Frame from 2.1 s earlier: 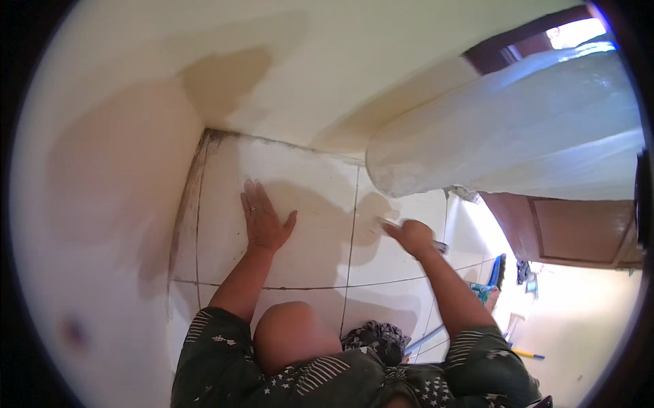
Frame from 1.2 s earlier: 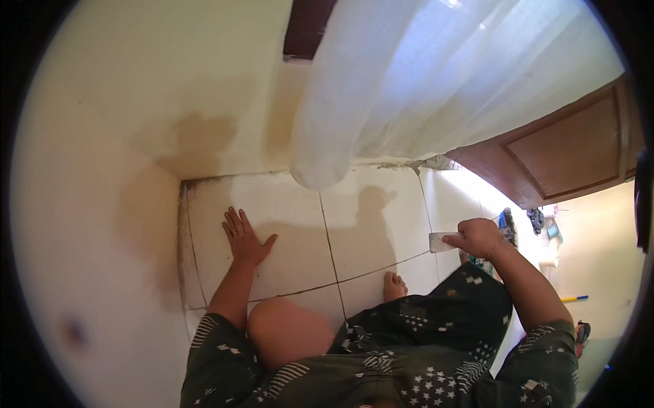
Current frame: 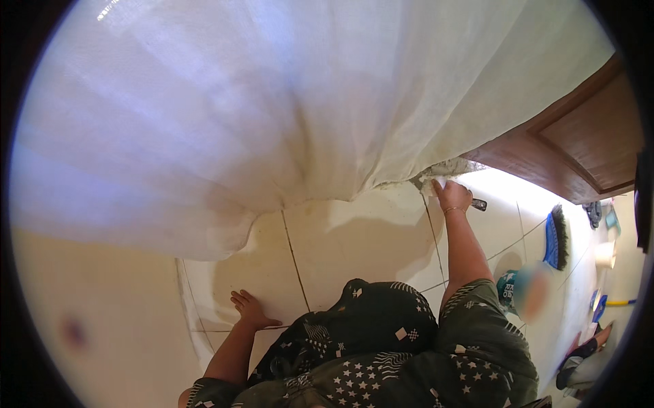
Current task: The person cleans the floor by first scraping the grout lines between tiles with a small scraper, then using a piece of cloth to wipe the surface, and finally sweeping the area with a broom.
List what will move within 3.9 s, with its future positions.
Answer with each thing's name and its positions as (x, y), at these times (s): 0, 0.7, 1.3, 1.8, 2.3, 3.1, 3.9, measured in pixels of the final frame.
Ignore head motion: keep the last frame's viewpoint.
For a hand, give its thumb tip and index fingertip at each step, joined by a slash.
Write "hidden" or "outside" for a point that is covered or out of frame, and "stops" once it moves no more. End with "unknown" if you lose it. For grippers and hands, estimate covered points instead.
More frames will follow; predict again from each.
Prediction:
metal scraper with patterned handle: (459, 196) (413, 194) (399, 202) (371, 221) (339, 210) (336, 207) (316, 226)
right hand: (425, 183)/(439, 191) (393, 183)/(406, 185) (378, 198)/(388, 196) (368, 229)/(358, 214) (320, 224)/(311, 210) (298, 220)/(294, 208) (317, 240)/(302, 227)

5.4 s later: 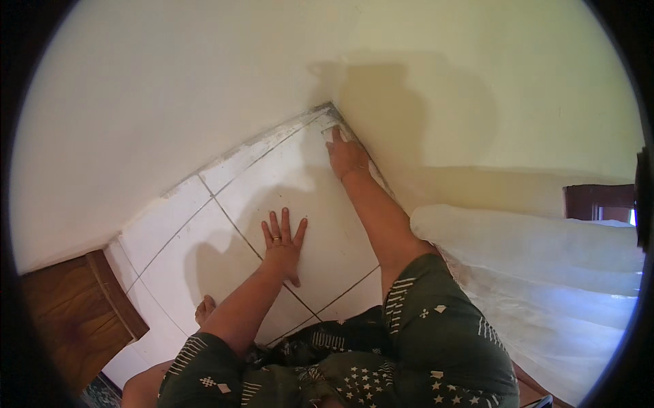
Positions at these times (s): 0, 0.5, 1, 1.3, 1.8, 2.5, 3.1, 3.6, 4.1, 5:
metal scraper with patterned handle: (337, 144) (330, 133) (337, 155) (348, 159) (326, 128) (289, 170) (266, 162) (215, 189) (176, 214) (243, 184)
left hand: (295, 284)/(302, 220) (294, 284)/(300, 222) (291, 287)/(295, 224) (294, 285)/(299, 222) (296, 284)/(302, 221) (296, 281)/(300, 221) (282, 313)/(247, 267) (280, 315)/(246, 271) (283, 312)/(253, 269) (280, 315)/(242, 270)
right hand: (329, 145)/(335, 129) (321, 139)/(327, 124) (330, 159)/(336, 144) (339, 160)/(347, 146) (318, 135)/(326, 120) (281, 169)/(285, 148) (254, 168)/(257, 154) (210, 196)/(212, 181) (173, 217)/(174, 201) (237, 182)/(245, 177)

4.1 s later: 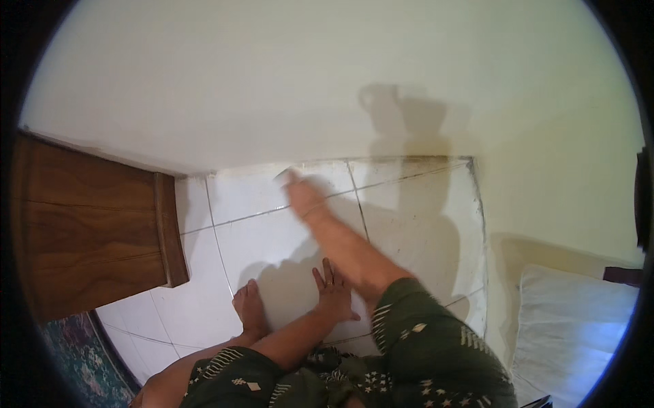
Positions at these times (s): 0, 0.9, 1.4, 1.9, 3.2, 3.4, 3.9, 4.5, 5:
metal scraper with patterned handle: (292, 186) (373, 190) (372, 193) (370, 203) (343, 213) (324, 218) (429, 224) (407, 203) (412, 229)
right hand: (290, 187)/(294, 173) (372, 185)/(376, 184) (383, 184)/(387, 186) (378, 201)/(384, 189) (317, 223)/(310, 208) (303, 225)/(297, 210) (423, 229)/(423, 210) (397, 214)/(408, 194) (405, 232)/(415, 213)

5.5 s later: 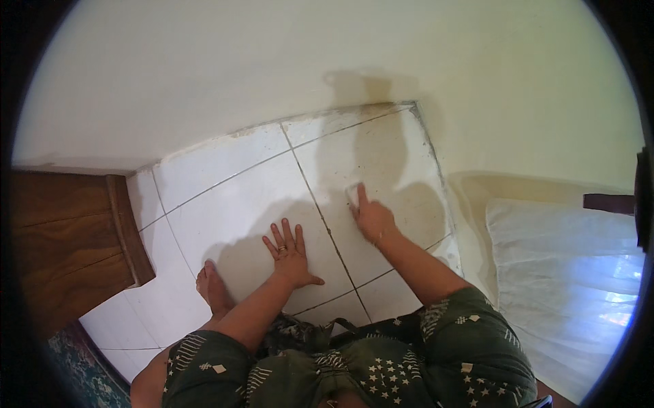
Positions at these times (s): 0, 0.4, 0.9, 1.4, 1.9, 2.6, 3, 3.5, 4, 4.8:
metal scraper with patterned handle: (362, 204) (404, 167) (379, 174) (402, 171) (402, 159) (335, 220) (354, 209) (387, 217) (362, 212) (336, 177)
right hand: (354, 200)/(365, 178) (398, 135)/(393, 142) (355, 163)/(377, 174) (371, 167)/(396, 172) (370, 164)/(389, 160) (319, 242)/(326, 221) (332, 217)/(348, 201) (353, 212)/(375, 211) (337, 193)/(357, 203) (321, 183)/(331, 161)

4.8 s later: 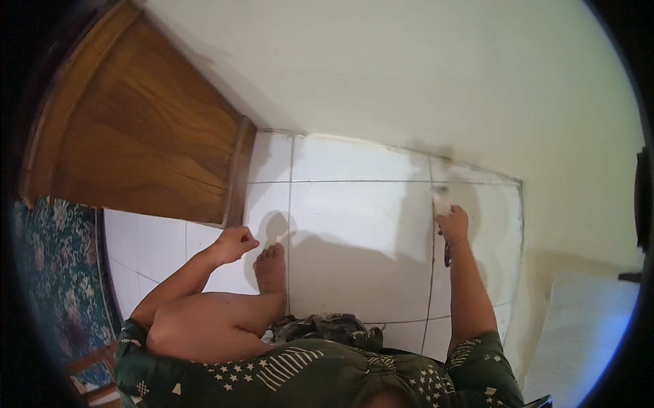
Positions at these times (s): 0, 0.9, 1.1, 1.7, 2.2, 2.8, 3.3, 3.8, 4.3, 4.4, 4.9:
metal scraper with patterned handle: (445, 219) (268, 158) (281, 146) (307, 150) (322, 157) (312, 162) (327, 193) (340, 246) (257, 242) (264, 241) (265, 247)
left hand: (259, 243)/(251, 245) (252, 263)/(249, 257) (247, 265)/(245, 263) (241, 274)/(240, 273) (243, 278)/(243, 279) (247, 279)/(245, 279) (248, 276)/(245, 274) (270, 252)/(270, 255) (267, 242)/(267, 252) (275, 242)/(275, 252) (277, 255)/(278, 258)
right hand: (433, 220)/(444, 204) (268, 164)/(271, 159) (282, 150)/(286, 149) (308, 155)/(313, 146) (326, 163)/(330, 157) (317, 172)/(311, 158) (340, 203)/(339, 186) (337, 265)/(346, 239) (398, 250)/(421, 233) (429, 256)/(455, 246) (427, 257)/(453, 247)

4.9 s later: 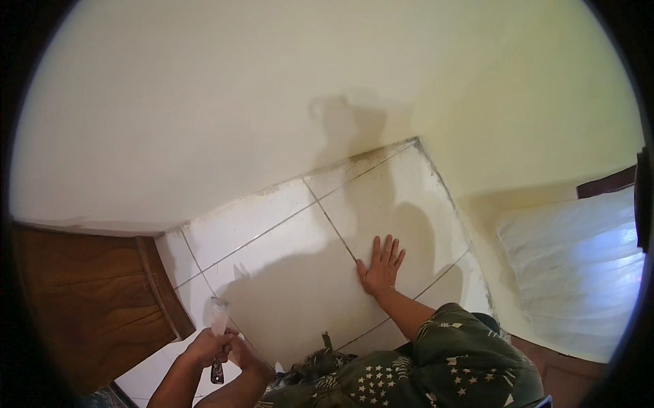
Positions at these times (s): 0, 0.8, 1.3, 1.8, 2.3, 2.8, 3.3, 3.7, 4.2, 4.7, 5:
metal scraper with patterned handle: (219, 335) (198, 322) (201, 358) (259, 400) outside outside (173, 385) (222, 374) (216, 362) (220, 405) (193, 396)
gray patterned cloth: (315, 367) (315, 367) (315, 367) (320, 381) (320, 401) (302, 378) (250, 363) (246, 345) (245, 340) (277, 377) (268, 379)
left hand: (231, 336)/(234, 336) (210, 322)/(212, 329) (222, 360)/(229, 364) (276, 401)/(278, 402) outside outside outside/(189, 392) (239, 394)/(229, 381) (229, 389)/(216, 371) outside/(217, 406) outside/(187, 391)

